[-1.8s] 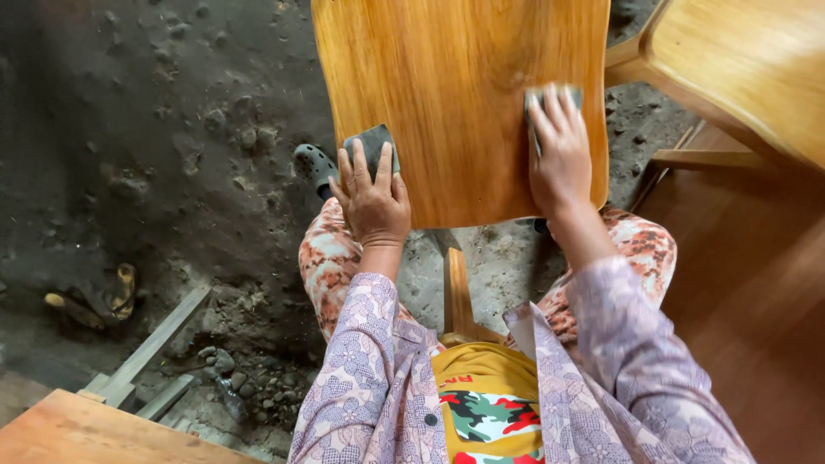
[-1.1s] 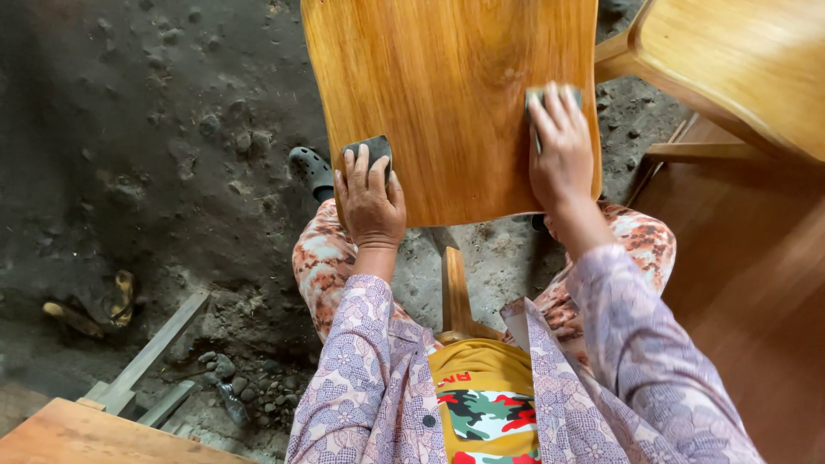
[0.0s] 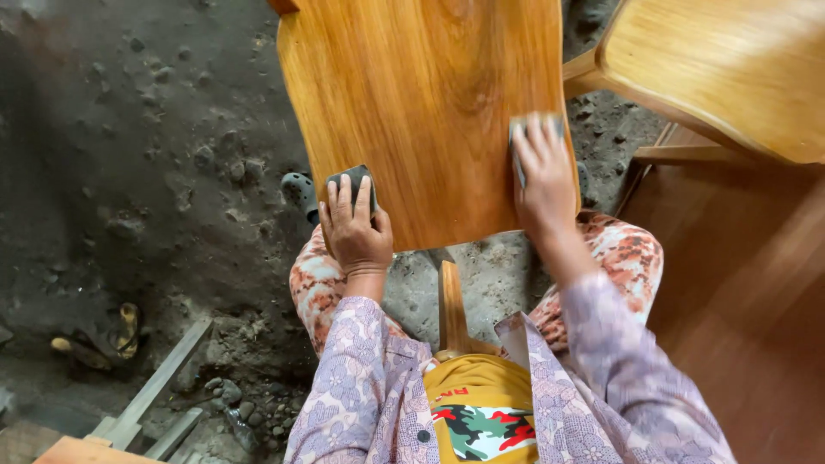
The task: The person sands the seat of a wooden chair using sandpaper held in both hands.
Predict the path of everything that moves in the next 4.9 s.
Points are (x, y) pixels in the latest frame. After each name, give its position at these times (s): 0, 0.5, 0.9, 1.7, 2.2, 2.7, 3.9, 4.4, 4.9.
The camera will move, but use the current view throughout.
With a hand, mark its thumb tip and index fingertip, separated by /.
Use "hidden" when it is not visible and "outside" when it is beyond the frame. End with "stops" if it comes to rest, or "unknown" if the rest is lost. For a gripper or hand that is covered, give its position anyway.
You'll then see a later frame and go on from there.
grey sandpaper pad with yellow edge: (536, 143) (534, 115) (532, 169) (523, 188) (521, 60) (526, 167) (529, 71) (529, 67) (528, 11)
right hand: (516, 159)/(515, 131) (515, 127)/(512, 102) (512, 185)/(510, 156) (504, 205)/(500, 176) (496, 75)/(496, 45) (509, 180)/(503, 155) (508, 88)/(508, 59) (515, 82)/(509, 53) (509, 29)/(503, 2)

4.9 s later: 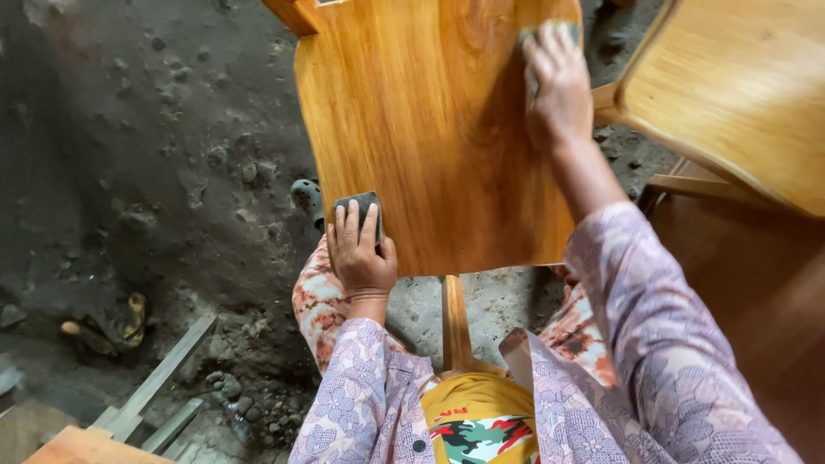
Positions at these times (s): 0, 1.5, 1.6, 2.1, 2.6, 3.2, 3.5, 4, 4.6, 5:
grey sandpaper pad with yellow edge: (549, 49) (543, 182) (543, 174) (546, 124) (540, 232) (544, 265) (540, 176) (538, 249) (522, 205) (522, 180)
right hand: (529, 64)/(525, 38) (529, 196)/(523, 173) (529, 186)/(522, 163) (527, 139)/(525, 112) (523, 241)/(518, 218) (527, 276)/(524, 252) (524, 185)/(520, 162) (522, 259)/(517, 236) (521, 229)/(504, 195) (519, 194)/(502, 168)

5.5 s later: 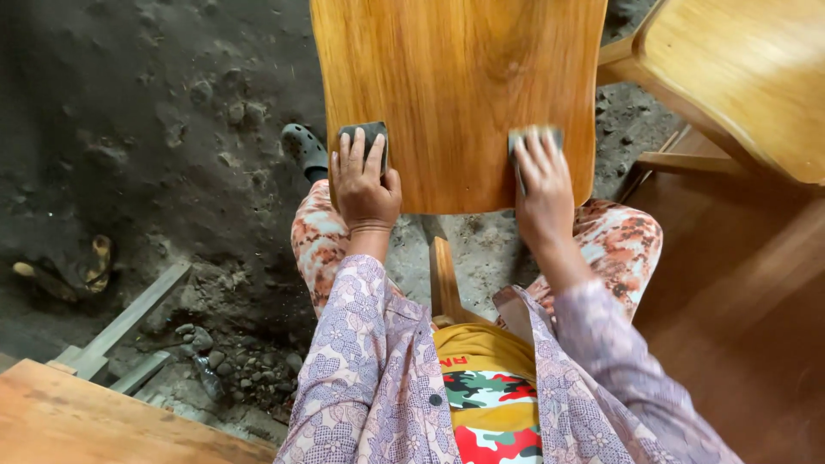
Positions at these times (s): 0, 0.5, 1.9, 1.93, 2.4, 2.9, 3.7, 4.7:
grey sandpaper pad with yellow edge: (535, 155) (543, 95) (560, 188) (562, 175) (569, 102) (549, 112) (548, 182) (554, 163)
right hand: (517, 171)/(517, 144) (529, 109)/(524, 83) (542, 204)/(546, 173) (550, 192)/(548, 159) (561, 118)/(552, 86) (537, 123)/(530, 99) (525, 194)/(531, 169) (533, 172)/(535, 151)

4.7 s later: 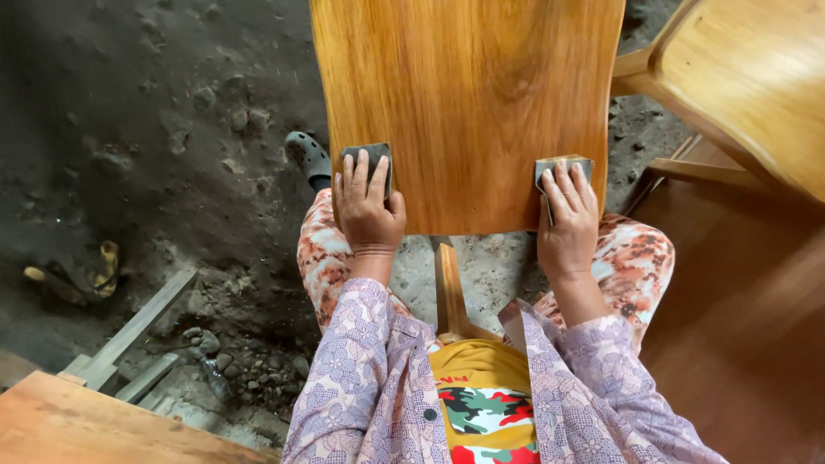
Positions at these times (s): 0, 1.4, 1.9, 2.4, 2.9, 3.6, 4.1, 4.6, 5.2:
dark grey sandpaper pad: (366, 169) (366, 170) (396, 215) (397, 133) (402, 177) (429, 240) (429, 154) (430, 144) (431, 141)
grey sandpaper pad with yellow edge: (563, 186) (546, 190) (572, 154) stops
left hand: (385, 190)/(385, 158) (391, 178)/(389, 155) (416, 224)/(414, 203) (422, 151)/(415, 123) (427, 192)/(422, 167) (449, 255)/(448, 231) (446, 179)/(448, 142) (443, 167)/(448, 135) (440, 168)/(450, 132)
right hand: (542, 195)/(544, 173) (529, 201)/(528, 180) (546, 167)/(545, 140) stops

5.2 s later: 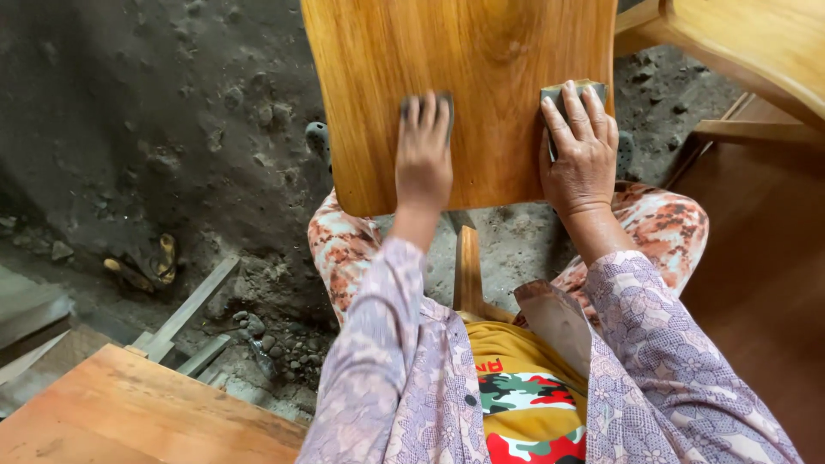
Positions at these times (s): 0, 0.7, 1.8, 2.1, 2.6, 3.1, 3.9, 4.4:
dark grey sandpaper pad: (427, 115) (430, 172) (437, 32) (439, 95) (438, 80) (439, 160) (458, 146) (468, 153)
left hand: (439, 142)/(444, 104) (445, 191)/(448, 161) (465, 42)/(458, 8) (464, 110)/(457, 74) (462, 94)/(459, 62) (460, 174)/(456, 146) (481, 162)/(480, 133) (490, 172)/(488, 141)
right hand: (545, 127)/(545, 103) (553, 160)/(547, 119) (544, 145)/(548, 115) stops

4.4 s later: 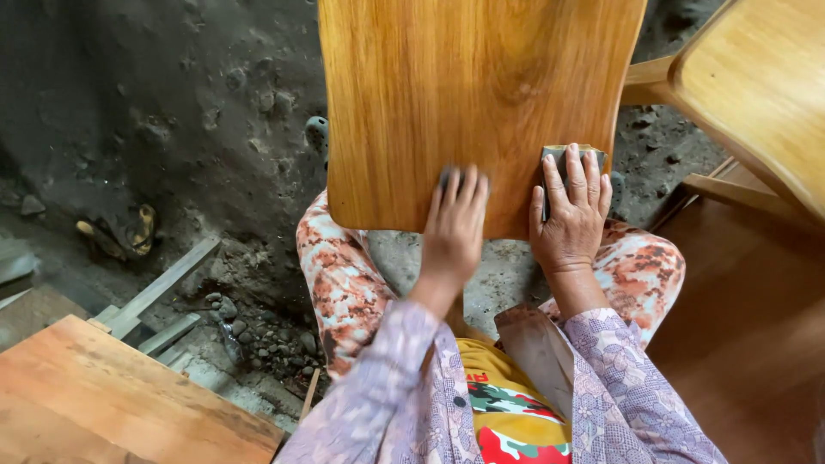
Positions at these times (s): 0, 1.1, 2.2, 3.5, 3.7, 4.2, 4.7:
dark grey sandpaper pad: (463, 188) (475, 165) (465, 212) (433, 228) (465, 165) (493, 183) (486, 209)
left hand: (482, 210)/(484, 179) (492, 187)/(499, 156) (482, 236)/(487, 206) (453, 247)/(453, 221) (489, 182)/(485, 155) (515, 206)/(519, 177) (503, 233)/(510, 203)

